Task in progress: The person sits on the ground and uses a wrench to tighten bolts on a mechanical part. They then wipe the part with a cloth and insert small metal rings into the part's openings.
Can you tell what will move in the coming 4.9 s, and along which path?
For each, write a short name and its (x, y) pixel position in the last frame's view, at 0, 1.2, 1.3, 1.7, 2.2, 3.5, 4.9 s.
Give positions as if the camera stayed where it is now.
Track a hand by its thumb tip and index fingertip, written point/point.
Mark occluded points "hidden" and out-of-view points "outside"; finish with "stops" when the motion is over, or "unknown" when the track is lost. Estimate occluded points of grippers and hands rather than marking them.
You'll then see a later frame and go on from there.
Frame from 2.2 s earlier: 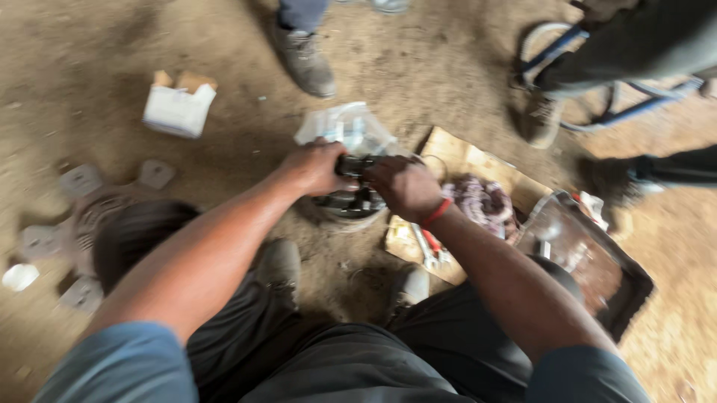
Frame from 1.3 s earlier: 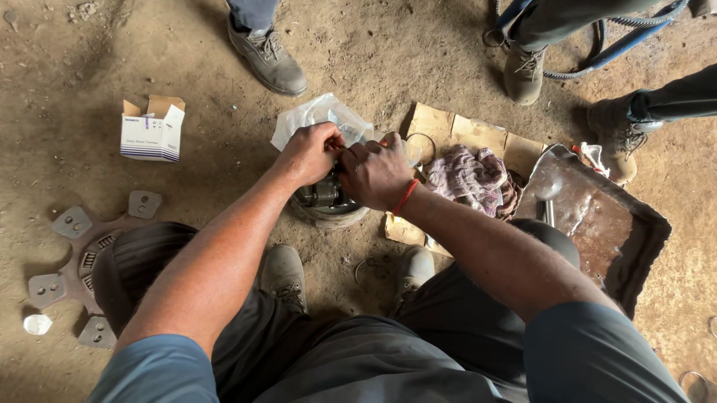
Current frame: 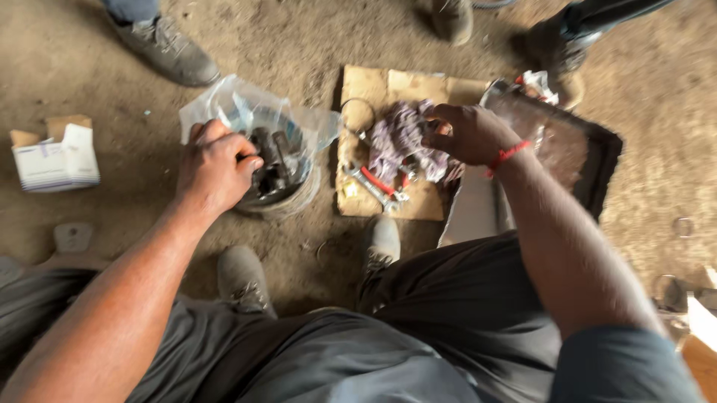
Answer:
dark metal pump assembly: (267, 162) (273, 166) (273, 166) (273, 166) (273, 166) (265, 167) (287, 149)
steel open-ended wrench: hidden hidden hidden hidden (270, 114) (263, 108) (272, 99)
left hand: (260, 164)/(250, 155) (239, 133)/(216, 74) (261, 158)/(244, 114) (244, 150)/(220, 123) (218, 160)/(190, 137) (243, 234)/(228, 198) (260, 122)/(258, 120)
right hand: (428, 142)/(430, 116) (402, 165)/(400, 159) (392, 164)/(394, 155) (378, 142)/(380, 140) (269, 112)/(275, 108) (254, 101)/(248, 104) (270, 98)/(280, 57)

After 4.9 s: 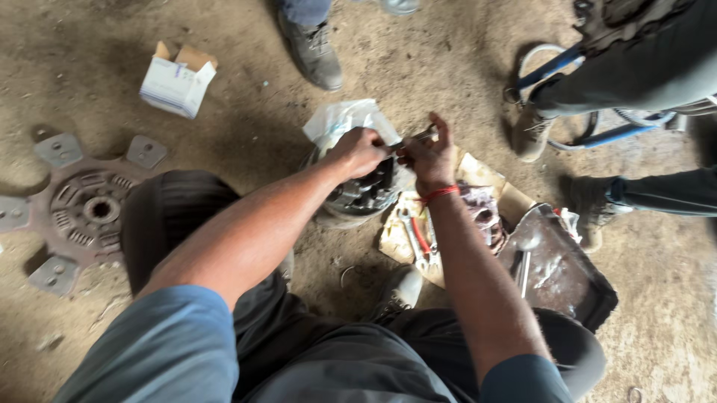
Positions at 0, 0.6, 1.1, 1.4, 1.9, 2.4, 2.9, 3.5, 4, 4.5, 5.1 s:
dark metal pump assembly: (372, 179) (366, 178) (364, 181) (363, 184) (355, 174) (380, 177) (377, 180) (377, 177) (374, 187) (378, 181) (380, 182)
steel open-ended wrench: (406, 141) (399, 150) (403, 176) (396, 206) (397, 167) (398, 135) (404, 178) (410, 147) hidden hidden (417, 161)
left hand: (386, 153)/(381, 149) (388, 157)/(380, 156) (388, 155)/(379, 157) (389, 150)/(381, 151) (366, 177)/(370, 145) (386, 170)/(380, 153) (377, 195)/(374, 155) (370, 188)/(372, 157) (364, 184)/(372, 152) (369, 184)/(372, 154) (370, 190)/(371, 158)
right hand: (409, 141)/(430, 116) (414, 140)/(418, 126) (406, 196)/(410, 178) (389, 219)/(388, 196) (361, 177)/(363, 159) (395, 99)/(407, 99) (411, 199)/(412, 187) (427, 117)/(426, 114) (361, 127)/(366, 118) (403, 195)/(403, 184) (434, 146)/(438, 152)

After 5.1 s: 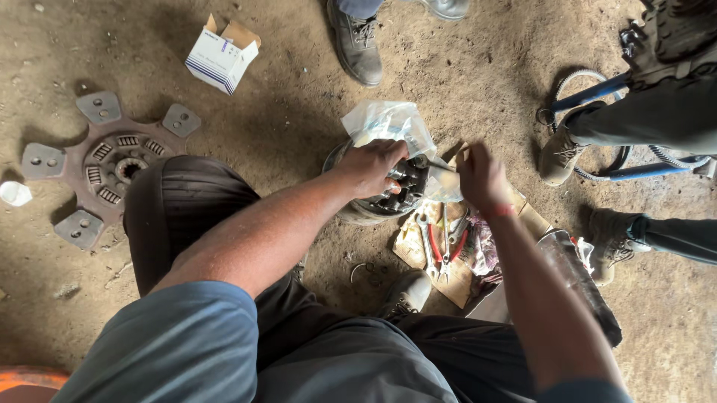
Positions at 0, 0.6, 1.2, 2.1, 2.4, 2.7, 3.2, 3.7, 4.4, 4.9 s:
dark metal pump assembly: (399, 181) (399, 179) (395, 186) (376, 201) (397, 184) (403, 192) (403, 191) (405, 191) (400, 189) (404, 181)
steel open-ended wrench: (441, 166) (427, 142) hidden hidden (450, 160) (444, 178) (442, 179) (439, 187) (421, 169) (430, 175)
left hand: (392, 187)/(399, 157) (394, 188)/(399, 156) (397, 188)/(401, 154) (392, 201)/(395, 169) (396, 198)/(401, 158) (412, 196)/(412, 182) (424, 184)/(413, 178) (421, 184)/(412, 177) (396, 204)/(403, 156) (393, 196)/(399, 151)
right hand: (461, 154)/(464, 160) (448, 91)/(438, 82) (381, 145)/(394, 137) (380, 188)/(382, 171) (475, 143)/(467, 150) (477, 155)/(464, 163) (469, 162)/(459, 167) (470, 181)/(458, 185) (415, 126)/(429, 120) (402, 243)/(406, 224)

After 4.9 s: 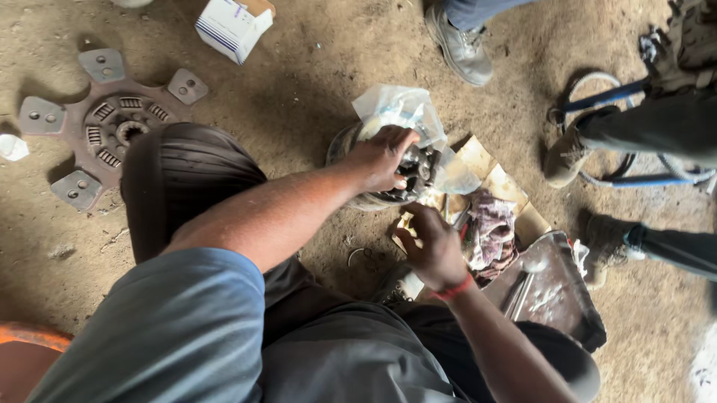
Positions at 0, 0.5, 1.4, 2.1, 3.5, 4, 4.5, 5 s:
steel open-ended wrench: (438, 164) (445, 171) (429, 159) (425, 159) hidden (445, 180) (427, 196) (421, 199)
left hand: (398, 182)/(409, 137) (392, 185)/(412, 150) (398, 188)/(410, 143) (399, 193)/(406, 144) (398, 183)/(409, 142) (393, 188)/(406, 137) (404, 200)/(408, 147) (407, 195)/(406, 140)
right hand: (405, 230)/(410, 211) (464, 145)/(462, 145) (440, 111)/(448, 94) (420, 117)/(433, 102) (389, 207)/(385, 182) (463, 157)/(466, 157) (432, 198)/(439, 203) (416, 205)/(417, 204)

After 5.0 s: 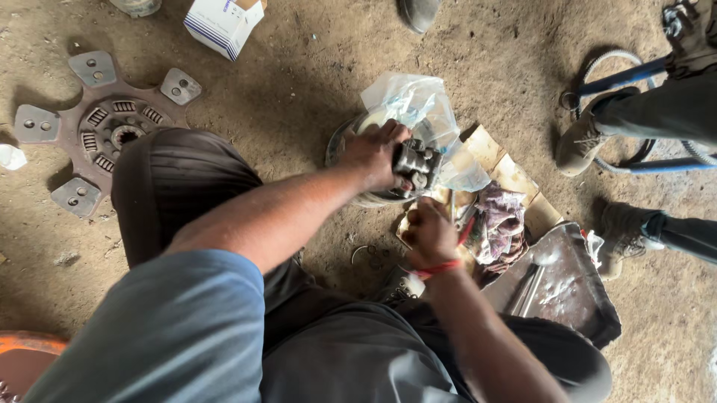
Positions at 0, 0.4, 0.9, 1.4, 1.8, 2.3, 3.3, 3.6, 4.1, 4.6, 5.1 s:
dark metal pump assembly: (411, 163) (409, 168) (412, 168) (413, 169) (413, 167) (418, 164) (422, 165) (426, 157) (430, 161) stops
steel open-ended wrench: (420, 193) (444, 187) (446, 147) (435, 146) (443, 158) (432, 172) hidden hidden hidden hidden hidden
steel combination wrench: (450, 221) (450, 221) (450, 221) (450, 221) (450, 221) (450, 221) (450, 221) (450, 221) (464, 210) (497, 187) (497, 166)
left hand: (406, 188)/(404, 131) (401, 195)/(409, 136) (400, 188)/(404, 148) (405, 188)/(410, 142) (409, 201)/(408, 147) (422, 195)/(413, 135) (418, 195)/(420, 143) (421, 191)/(424, 140) stops
right hand: (416, 199)/(417, 197) (447, 193)/(442, 198) (439, 144)/(442, 146) (430, 149)/(436, 144) (439, 165)/(448, 155) (435, 186)/(452, 168) (466, 230)/(473, 227) (451, 232)/(455, 233) (443, 223)/(455, 222) (485, 196)/(479, 197) (488, 154)/(491, 159)

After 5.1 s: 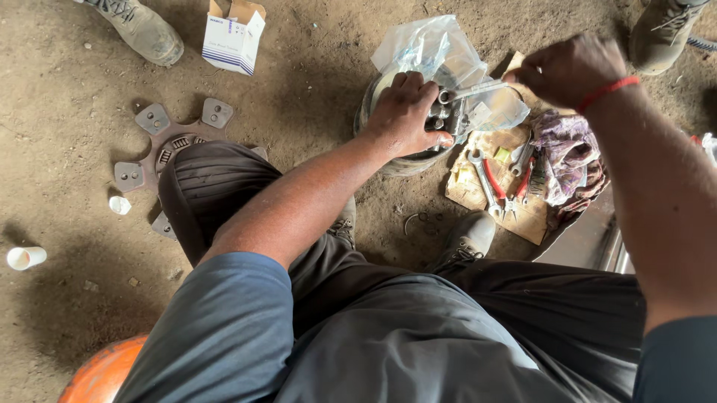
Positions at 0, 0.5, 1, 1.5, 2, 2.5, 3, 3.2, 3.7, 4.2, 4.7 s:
dark metal pump assembly: (439, 113) (439, 117) (442, 111) (434, 120) (437, 119) (436, 114) (435, 108) (436, 107) (443, 115) (439, 115) (404, 101)
steel combination wrench: (477, 90) (472, 96) (472, 100) (461, 124) (456, 120) (459, 117) (463, 113) (521, 74) (542, 185) (527, 178) (516, 201)
left hand: (447, 144)/(430, 92) (445, 152)/(426, 97) (438, 150)/(428, 92) (436, 154)/(429, 96) (439, 155)/(425, 94) (438, 150)/(424, 92) (435, 143)/(428, 83) (429, 144)/(430, 81) (428, 147)/(455, 82) (423, 126)/(440, 82) (391, 79)/(379, 78)
right hand: (512, 78)/(522, 82) (504, 95)/(516, 105) (501, 111)/(518, 125) (492, 117)/(512, 110) (479, 114)/(506, 100) (484, 119)/(504, 117) (477, 116)/(498, 116) (526, 82)/(540, 89) (546, 225)/(543, 225) (518, 194)/(516, 191) (521, 196)/(502, 189)

